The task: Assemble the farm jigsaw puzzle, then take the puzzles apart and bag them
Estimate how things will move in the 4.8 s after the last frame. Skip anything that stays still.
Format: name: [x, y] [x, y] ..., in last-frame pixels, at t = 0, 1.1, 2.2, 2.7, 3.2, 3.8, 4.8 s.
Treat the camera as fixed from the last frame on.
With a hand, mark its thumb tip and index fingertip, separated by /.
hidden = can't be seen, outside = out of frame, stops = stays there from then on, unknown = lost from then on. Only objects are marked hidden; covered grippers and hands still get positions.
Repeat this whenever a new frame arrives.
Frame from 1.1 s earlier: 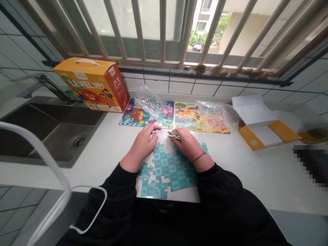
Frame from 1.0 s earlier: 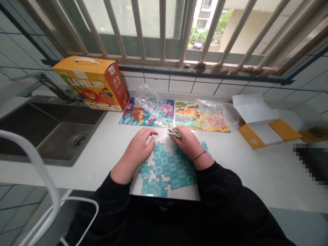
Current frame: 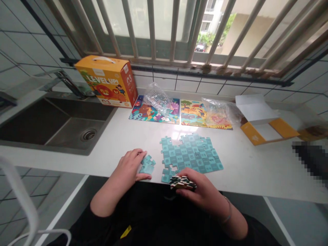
stack of puzzle pieces: [183, 183] [185, 168] [195, 165] [185, 171] [217, 160] [218, 135] [227, 133]
teal face-down jigsaw puzzle: [191, 154] [191, 154] [191, 154] [191, 154] [193, 151] [179, 151] [186, 155]
left hand: [149, 175]/[147, 155] [183, 164]/[178, 161] [165, 187]/[166, 175] [176, 175]/[179, 165] [191, 180]/[197, 169] [179, 173]/[179, 172] [202, 139]/[203, 131]
right hand: [177, 191]/[176, 182] [182, 170]/[181, 165] [191, 170]/[194, 163] [181, 178]/[185, 167] [211, 158]/[212, 154] [213, 131]/[215, 134] [223, 128]/[224, 130]

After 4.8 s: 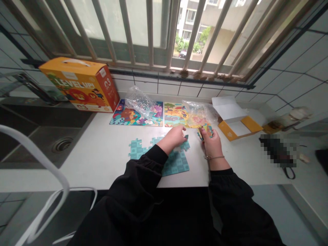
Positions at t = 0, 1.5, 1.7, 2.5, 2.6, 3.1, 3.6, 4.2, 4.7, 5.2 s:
stack of puzzle pieces: [206, 133] [176, 135] [176, 135] [173, 133] [172, 133] [168, 138] [170, 138] [245, 121] hidden hidden
left hand: [185, 140]/[185, 132] [166, 129]/[162, 129] [165, 129]/[162, 129] [167, 129]/[167, 131] [167, 129]/[168, 131] [172, 144]/[170, 136] [176, 145]/[171, 131] [170, 136]/[167, 131] [171, 137]/[168, 137] [169, 137]/[168, 137]
right hand: [201, 128]/[203, 130] [175, 129]/[173, 129] [175, 128]/[173, 130] [171, 133]/[173, 129] [169, 135]/[172, 127] [165, 144]/[170, 136] [167, 144]/[168, 135] [237, 122]/[248, 119] [224, 120]/[225, 125] unknown

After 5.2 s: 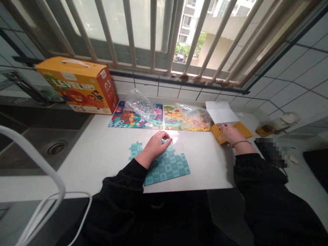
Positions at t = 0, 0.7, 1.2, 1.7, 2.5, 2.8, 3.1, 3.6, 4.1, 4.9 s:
teal face-down jigsaw puzzle: [164, 164] [164, 164] [164, 164] [163, 162] [171, 162] [172, 162] [173, 158] [173, 157] [174, 156] [174, 154]
left hand: [171, 140]/[169, 141] [170, 139]/[169, 140] [138, 141]/[137, 139] [138, 157]/[134, 157] [151, 154]/[149, 151] [157, 156]/[155, 152] [154, 153]/[151, 149] [155, 150]/[151, 147] [162, 157]/[160, 152] [167, 164]/[170, 155]

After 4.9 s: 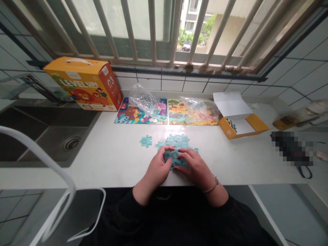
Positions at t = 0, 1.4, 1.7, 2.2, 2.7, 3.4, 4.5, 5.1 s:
bunch of teal-backed puzzle pieces: hidden [174, 158] [187, 152] [175, 158] [190, 146] [197, 161] [199, 152] [174, 159]
left hand: [171, 158]/[174, 150] [170, 166]/[170, 156] [171, 166]/[166, 149] [173, 168]/[168, 152] [170, 167]/[165, 149] [159, 167]/[153, 159] [162, 156]/[159, 151] [175, 161]/[174, 154]
right hand: [177, 165]/[178, 159] [176, 163]/[176, 153] [184, 156]/[184, 155] [176, 162]/[175, 154] [189, 148]/[189, 147] [194, 166]/[195, 158] [194, 154]/[196, 151] [176, 163]/[173, 154]

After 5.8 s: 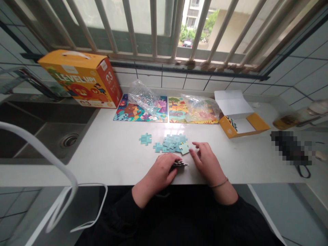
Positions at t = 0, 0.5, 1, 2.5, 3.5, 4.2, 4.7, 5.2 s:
teal face-down jigsaw puzzle: [172, 143] [172, 143] [172, 143] [188, 135] hidden hidden hidden hidden
left hand: [176, 169]/[182, 162] [173, 169]/[180, 161] [178, 167]/[181, 156] [175, 166]/[178, 158] [174, 165]/[178, 156] [170, 165]/[174, 160] [170, 164]/[174, 158] [173, 165]/[173, 158]
right hand: [190, 151]/[190, 144] [188, 157]/[189, 158] [188, 162]/[184, 149] [193, 135]/[192, 135] [177, 149]/[176, 151] [178, 148]/[178, 146] [180, 145]/[180, 144] [190, 140]/[193, 141]

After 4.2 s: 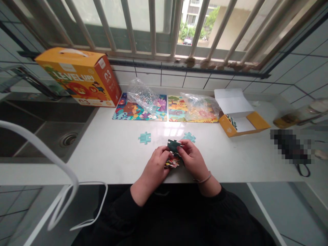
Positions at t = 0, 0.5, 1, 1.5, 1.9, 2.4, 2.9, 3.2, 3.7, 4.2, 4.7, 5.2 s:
pink and yellow puzzle piece: hidden hidden hidden hidden hidden hidden [181, 145] [179, 142] [179, 142] [178, 143] [170, 150] hidden
left hand: [169, 164]/[173, 159] [169, 163]/[174, 157] [172, 164]/[172, 156] [173, 162]/[167, 152] [171, 162]/[170, 159] [171, 161]/[168, 147] [173, 161]/[169, 156] [173, 161]/[169, 156] [172, 161]/[166, 148] [171, 161]/[169, 156] [172, 162]/[167, 153] [173, 161]/[169, 156]
right hand: [178, 147]/[177, 145] [179, 144]/[179, 143] [189, 139]/[192, 140] [178, 152]/[174, 152] [182, 148]/[185, 143] [176, 152]/[171, 152] [186, 140]/[191, 137] [190, 133]/[197, 134] [171, 152]/[169, 153] [179, 147]/[181, 144] [175, 150]/[175, 148] [187, 165]/[190, 162]

